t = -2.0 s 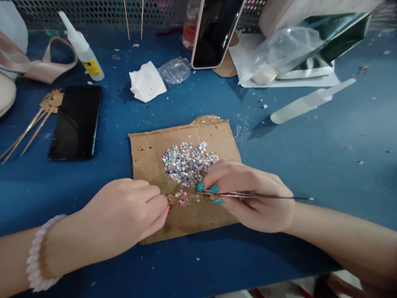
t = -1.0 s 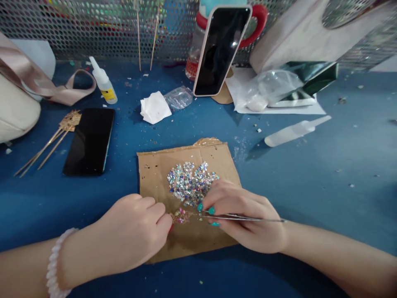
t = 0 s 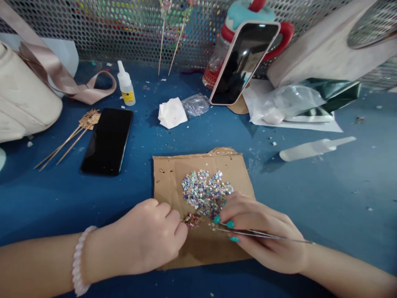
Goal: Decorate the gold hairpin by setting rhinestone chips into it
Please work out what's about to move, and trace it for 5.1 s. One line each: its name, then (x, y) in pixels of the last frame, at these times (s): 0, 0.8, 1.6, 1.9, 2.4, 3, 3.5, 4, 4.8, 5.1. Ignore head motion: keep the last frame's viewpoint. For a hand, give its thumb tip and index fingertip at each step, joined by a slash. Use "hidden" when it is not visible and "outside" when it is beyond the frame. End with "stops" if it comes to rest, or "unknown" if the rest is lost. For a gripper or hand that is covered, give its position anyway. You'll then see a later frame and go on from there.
metal tweezers: (259, 235) (257, 239) (254, 241) (255, 242) (256, 242) (258, 243) (259, 244) (260, 245) (253, 218) (252, 218)
left hand: (168, 232)/(167, 241) (174, 232)/(167, 239) stops
right hand: (234, 229)/(231, 236) (231, 233)/(228, 240) (227, 232)/(226, 240) (227, 235)/(226, 243) (228, 234)/(226, 241) (230, 236)/(229, 243) (231, 237)/(228, 243) (231, 238)/(230, 243) (228, 210)/(224, 217) (227, 209)/(223, 215)

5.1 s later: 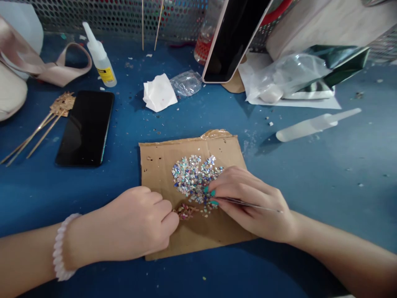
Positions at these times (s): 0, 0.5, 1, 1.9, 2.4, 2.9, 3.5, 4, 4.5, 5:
gold hairpin with pink rhinestones: (185, 212) (186, 213) (186, 213) (186, 212) (185, 214) (186, 215) (191, 217) stops
metal tweezers: (243, 204) (243, 209) (243, 208) (247, 212) (254, 229) (258, 217) (254, 205) (243, 199) stops
left hand: (165, 223)/(158, 232) (165, 222)/(158, 232) (167, 223)/(158, 233) (170, 224)/(159, 233) (162, 230)/(147, 235) (164, 228)/(167, 232) (170, 223)/(172, 226) stops
right hand: (217, 196)/(213, 202) (215, 198)/(213, 203) (216, 199)/(212, 204) (219, 201)/(216, 209) (220, 215)/(218, 222) (224, 208)/(220, 215) (221, 198)/(218, 202) (215, 193)/(213, 198) (210, 193)/(207, 196) (213, 195)/(209, 199)

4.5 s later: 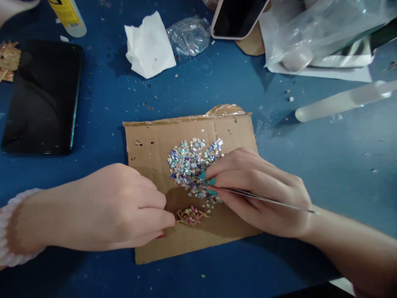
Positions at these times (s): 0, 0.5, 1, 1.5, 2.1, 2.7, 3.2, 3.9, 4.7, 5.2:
gold hairpin with pink rhinestones: (191, 216) (191, 216) (191, 214) hidden hidden hidden (192, 226) (187, 213) stops
metal tweezers: (256, 196) (260, 199) (257, 204) (181, 61) (170, 92) (179, 109) (251, 164) (244, 178) (248, 182) (248, 183)
right hand: (214, 187)/(211, 193) (217, 190)/(214, 196) (228, 179)/(218, 187) (157, 86)/(138, 99) (168, 105)/(162, 106) (177, 116)/(170, 120) (221, 169)/(217, 171) (214, 176)/(214, 184) (216, 180)/(215, 189) (218, 178)/(215, 188)

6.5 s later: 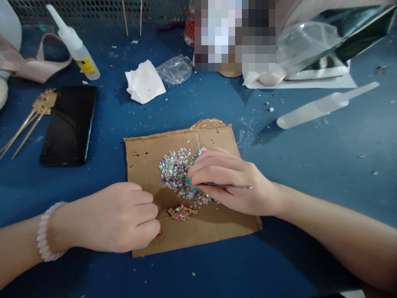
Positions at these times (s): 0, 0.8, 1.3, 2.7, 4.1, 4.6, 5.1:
metal tweezers: (218, 185) (222, 188) (223, 188) (226, 193) (225, 189) (227, 199) (228, 192)
right hand: (195, 181)/(194, 188) (200, 185)/(196, 192) (199, 186)/(196, 193) (199, 189)/(197, 196) (202, 185)/(199, 194) (210, 185)/(198, 200) (202, 187)/(200, 196)

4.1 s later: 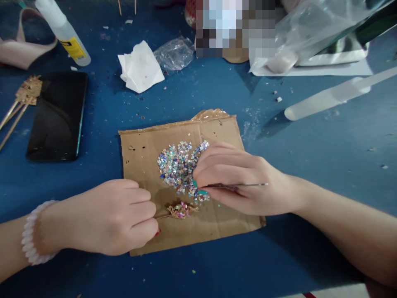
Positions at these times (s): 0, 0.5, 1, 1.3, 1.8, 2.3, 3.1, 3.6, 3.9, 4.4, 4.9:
metal tweezers: (228, 185) (230, 197) (232, 189) (231, 187) (229, 186) (224, 182) (221, 182) (223, 180) (226, 182) stops
right hand: (203, 182)/(200, 191) (211, 182)/(198, 198) (203, 184)/(201, 194) (203, 182)/(199, 189) (200, 181)/(198, 188) (197, 177)/(196, 185) (195, 179)/(193, 186) (196, 177)/(196, 185) (199, 178)/(198, 187) stops

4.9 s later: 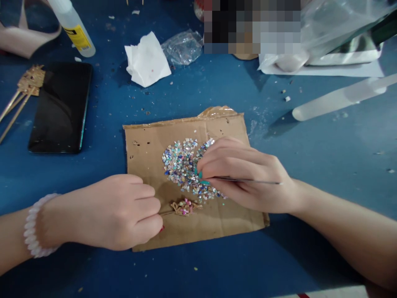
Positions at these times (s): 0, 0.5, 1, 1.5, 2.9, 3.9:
metal tweezers: (236, 180) (235, 179) (238, 194) (225, 204) (231, 209) (230, 210)
left hand: (157, 219)/(136, 227) (157, 220)/(137, 227) (157, 220)/(138, 228) (158, 226)/(140, 231) (155, 217)/(139, 227) (156, 215)/(150, 221)
right hand: (206, 175)/(205, 183) (206, 175)/(205, 183) (203, 188)/(202, 198) (199, 189)/(192, 205) (202, 192)/(194, 207) (197, 200)/(191, 210)

